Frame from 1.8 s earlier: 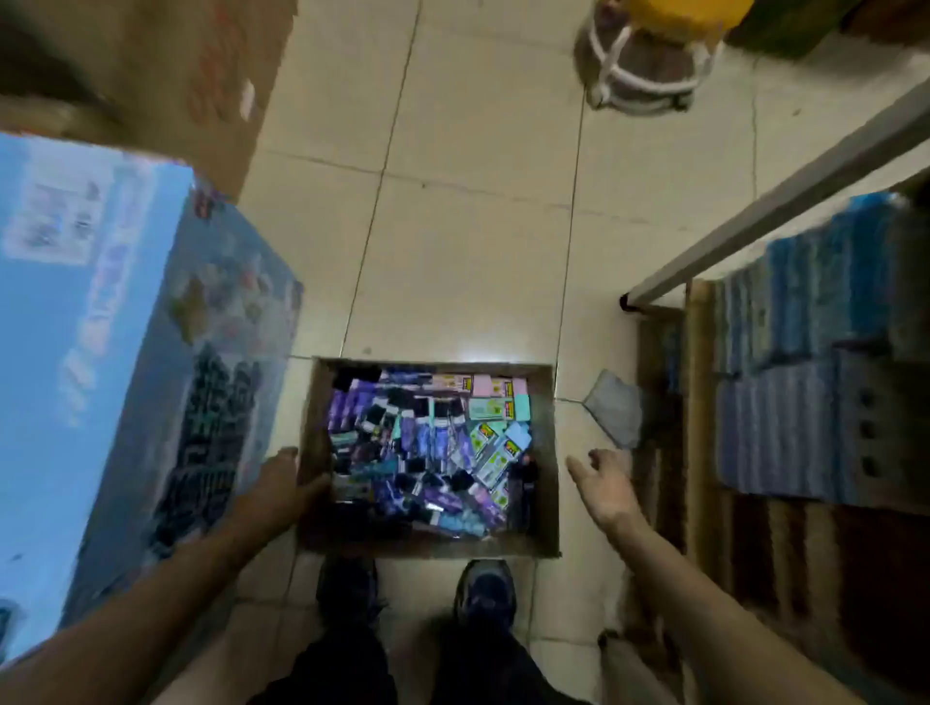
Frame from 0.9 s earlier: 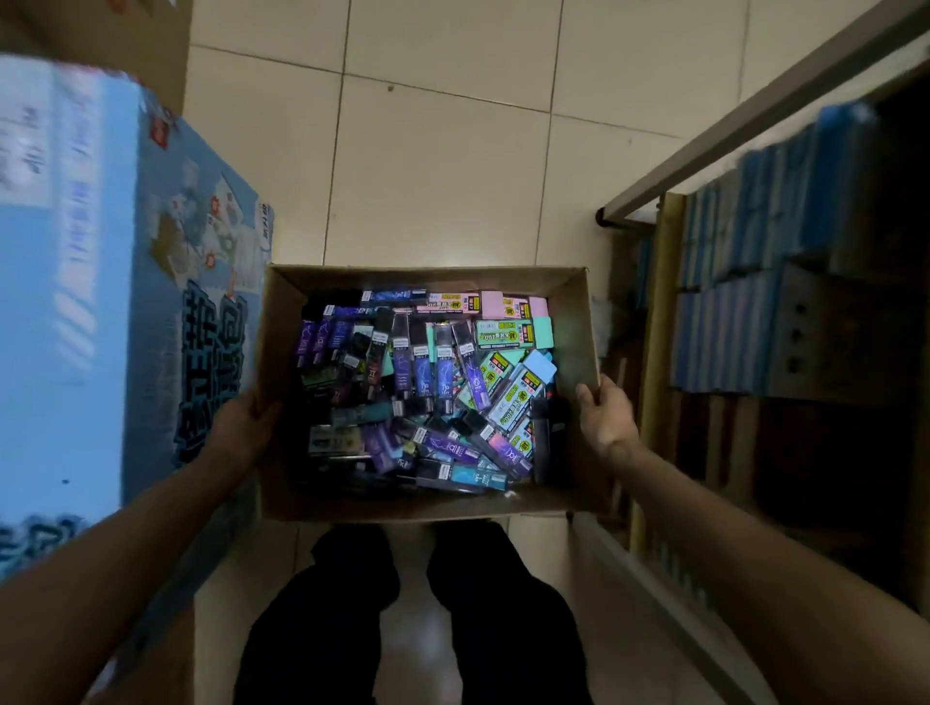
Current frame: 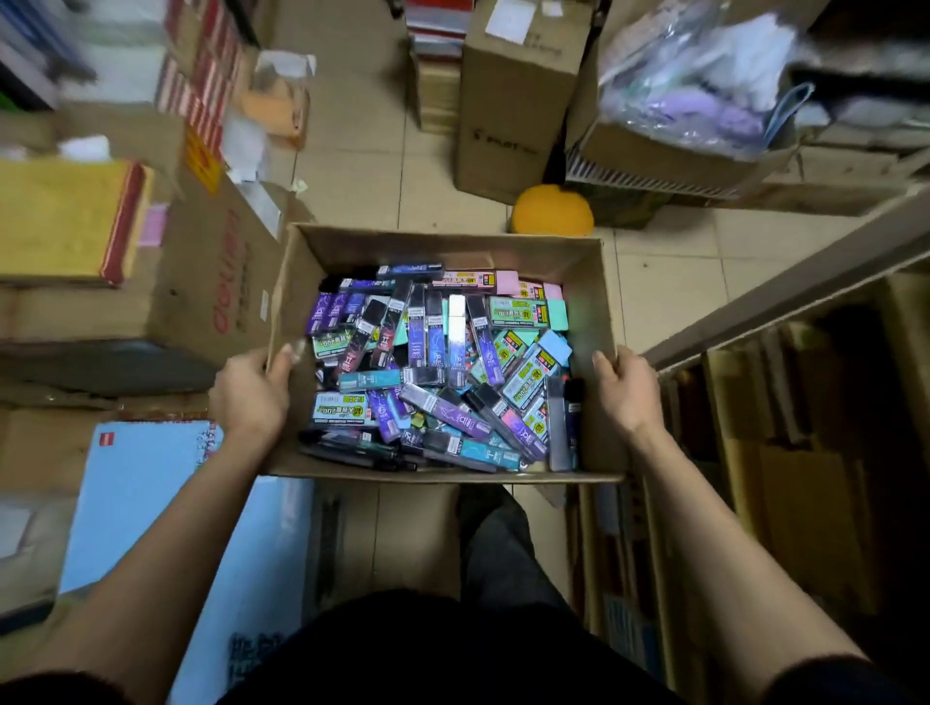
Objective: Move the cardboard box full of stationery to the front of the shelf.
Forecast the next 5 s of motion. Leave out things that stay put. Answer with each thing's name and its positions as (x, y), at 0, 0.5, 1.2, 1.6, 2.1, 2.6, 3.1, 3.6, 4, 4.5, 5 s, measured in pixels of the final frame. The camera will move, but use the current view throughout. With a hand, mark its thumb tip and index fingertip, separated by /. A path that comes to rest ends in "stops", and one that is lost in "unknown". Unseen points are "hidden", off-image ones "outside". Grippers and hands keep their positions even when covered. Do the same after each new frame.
cardboard box of stationery: (445, 358) (438, 147) outside outside outside outside outside outside outside outside outside
left hand: (284, 343)/(281, 374) (281, 136)/(282, 170) outside outside outside outside outside outside outside outside outside
right hand: (598, 353)/(599, 367) (575, 127)/(574, 145) outside outside outside outside outside outside outside outside outside

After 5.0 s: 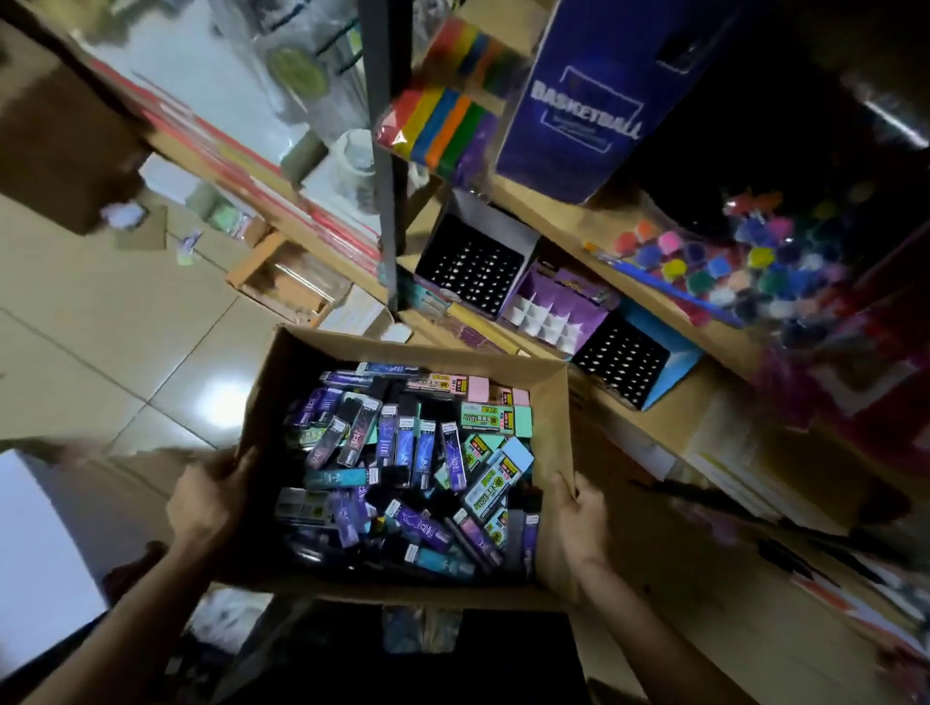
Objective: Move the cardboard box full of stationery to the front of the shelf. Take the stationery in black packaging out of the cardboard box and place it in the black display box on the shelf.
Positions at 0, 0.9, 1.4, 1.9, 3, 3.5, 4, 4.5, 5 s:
cardboard box of stationery: (407, 468) (422, 428) (421, 436) stops
purple lead case with black cap: (452, 449) (452, 449) (452, 449) (452, 449) (452, 449) (410, 452) (407, 456) (409, 455) (418, 456)
left hand: (257, 447)/(256, 460) (345, 429)/(344, 432) (353, 439)/(353, 441) (385, 434)/(377, 423) (394, 435)/(377, 419) (386, 430)/(373, 434) (415, 433)/(402, 428) (418, 433)/(412, 427) (424, 428)/(423, 419)
right hand: (554, 472)/(546, 483) (489, 422)/(486, 427) (485, 430)/(485, 426) (452, 430)/(452, 422) (420, 429)/(429, 425) (417, 421)/(434, 410) (418, 427)/(425, 417) (419, 429)/(417, 421) (422, 419)/(425, 412)

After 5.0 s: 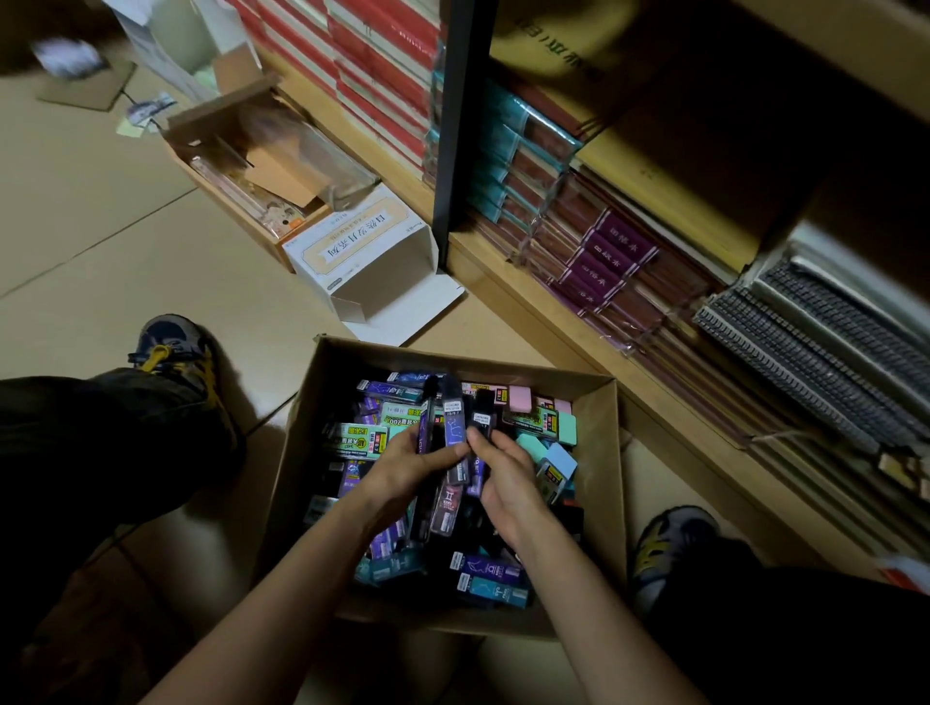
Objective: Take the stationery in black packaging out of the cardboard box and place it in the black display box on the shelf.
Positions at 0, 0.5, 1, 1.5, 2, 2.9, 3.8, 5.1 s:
purple lead case with black cap: (480, 439) (564, 353) (846, 170) outside outside outside stops
dark red lead case with black cap: (448, 501) (535, 441) (665, 323) outside outside outside outside outside
blue lead case with black cap: (455, 429) (513, 322) (628, 91) outside outside outside outside outside
purple lead case with black cap: (426, 429) (481, 330) (584, 82) outside outside outside outside outside
dark red lead case with black cap: hidden (486, 445) (588, 354) (475, 2) (378, 19) (462, 10) (491, 27) (443, 17)
left hand: (466, 453)/(467, 435) (547, 379)/(541, 342) (738, 193)/(678, 109) outside outside outside outside outside
right hand: (465, 433)/(472, 425) (540, 347)/(529, 330) (832, 108)/(818, 90) outside outside outside outside outside

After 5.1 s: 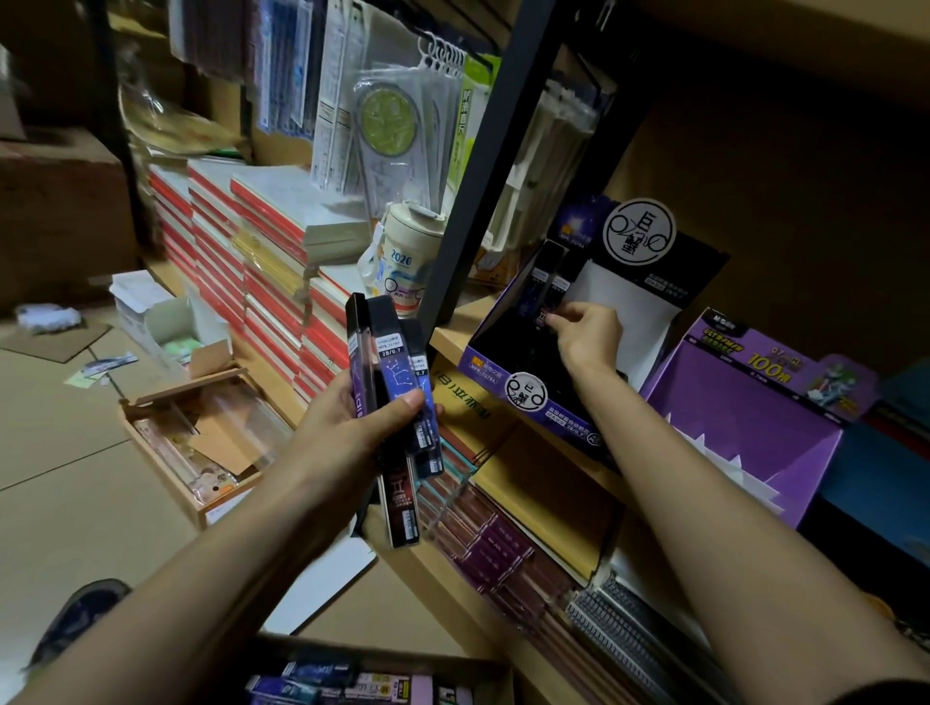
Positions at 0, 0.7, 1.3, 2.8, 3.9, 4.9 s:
blue lead case with black cap: (395, 363) (450, 398) (555, 380) (573, 303) stops
blue lead case with black cap: (424, 424) (459, 475) (421, 398) (459, 400) (606, 298) (594, 313)
purple lead case with black cap: (359, 359) (412, 394) (385, 384) (417, 384) (412, 389) (431, 383)
dark red lead case with black cap: (398, 494) (418, 537) (393, 510) (416, 527) (387, 540) (404, 521)
left hand: (417, 401)/(413, 365) (470, 449)/(468, 406) (441, 426)/(449, 411) (468, 439)/(473, 408) (449, 385)/(448, 421) (446, 379)/(459, 405)
right hand: (550, 312)/(552, 312) (467, 391)/(457, 389) (587, 357)/(582, 355) (576, 301)/(570, 313) (615, 280)/(615, 273) (595, 316)/(588, 321)

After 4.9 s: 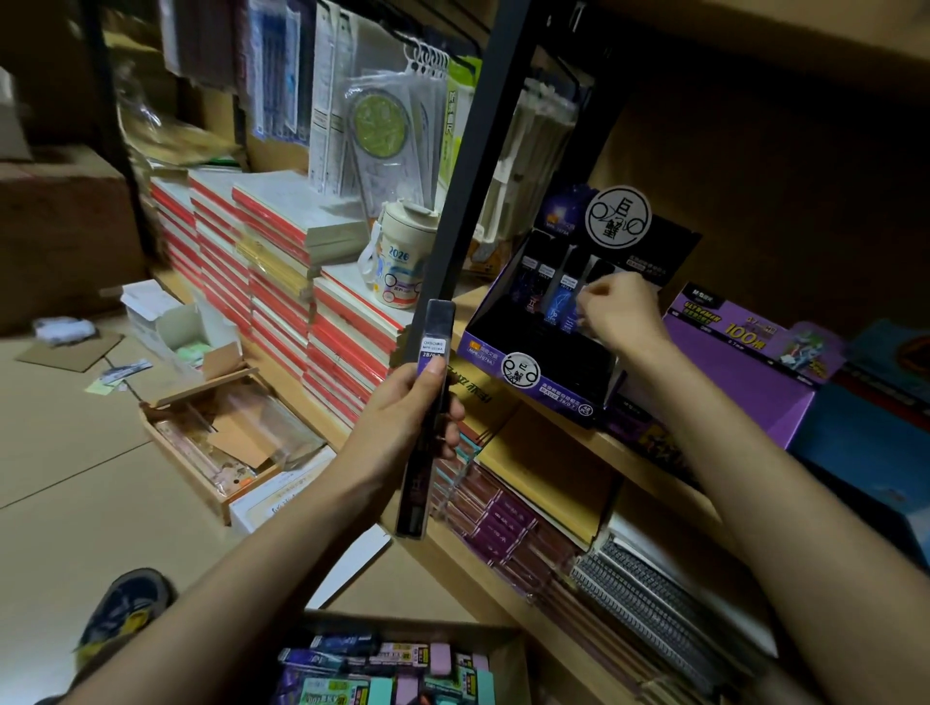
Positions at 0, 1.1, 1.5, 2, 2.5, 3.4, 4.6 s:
purple lead case with black cap: (433, 363) (603, 304) (602, 306) stops
dark red lead case with black cap: (416, 484) (413, 459) (416, 447) (415, 452) (418, 450) (639, 307) (616, 318)
left hand: (446, 358)/(459, 382) (454, 391)/(463, 387) (450, 381)/(458, 374) (448, 382)/(458, 373) (450, 381)/(462, 373) (579, 372)/(564, 325) (536, 382)/(531, 342)
right hand: (581, 298)/(575, 302) (619, 275)/(621, 263) (627, 274)/(635, 250) (634, 283)/(636, 252) (640, 284)/(629, 273) (673, 271)/(697, 259) (646, 290)/(648, 268)

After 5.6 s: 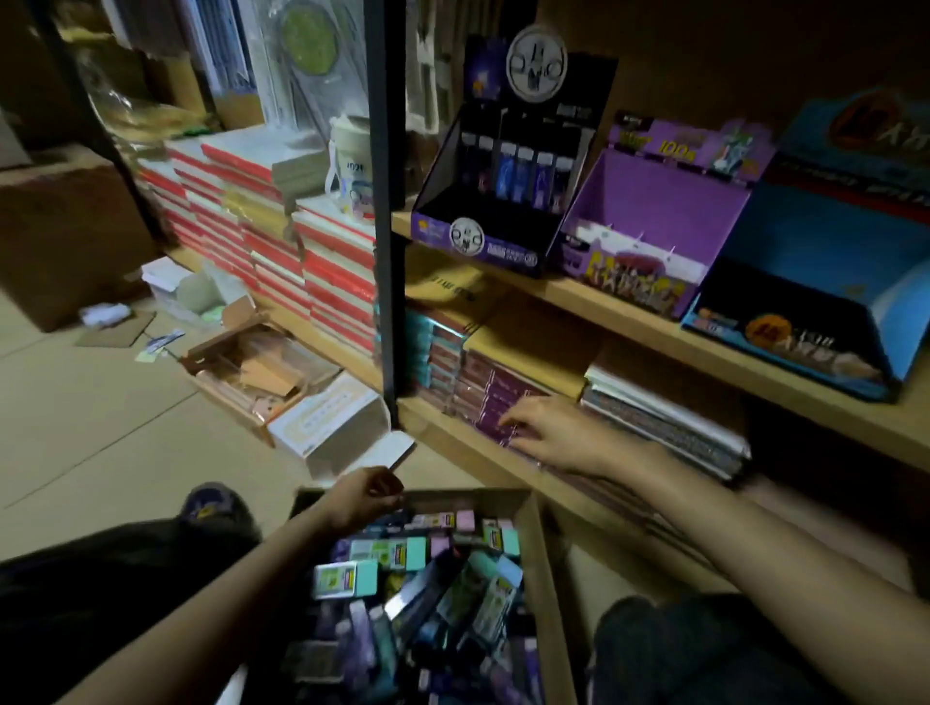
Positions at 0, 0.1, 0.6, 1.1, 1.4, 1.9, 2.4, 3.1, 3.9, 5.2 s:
bunch of black and purple lead cases: hidden hidden (352, 638) (380, 634) (382, 632) (382, 644) (410, 656) (424, 607) (431, 442) (319, 259)
purple lead case with black cap: hidden hidden hidden hidden hidden (463, 666) (480, 655) (482, 605) (472, 442) (466, 141)
left hand: (402, 501)/(398, 496) (402, 550)/(396, 544) (368, 651)/(323, 624) (385, 643)/(363, 645) (395, 604)/(362, 638) (396, 628)/(369, 639) (423, 660)/(407, 636) (443, 624)/(437, 609) (462, 457)/(459, 452) (349, 261)/(354, 255)
right hand: (505, 436)/(494, 423) (507, 494)/(499, 484) (483, 661)/(500, 628) (437, 686)/(454, 652) (441, 688)/(450, 651) (450, 687)/(453, 666) (462, 648)/(462, 631) (466, 576)/(478, 580) (480, 415)/(458, 418) (471, 119)/(473, 110)

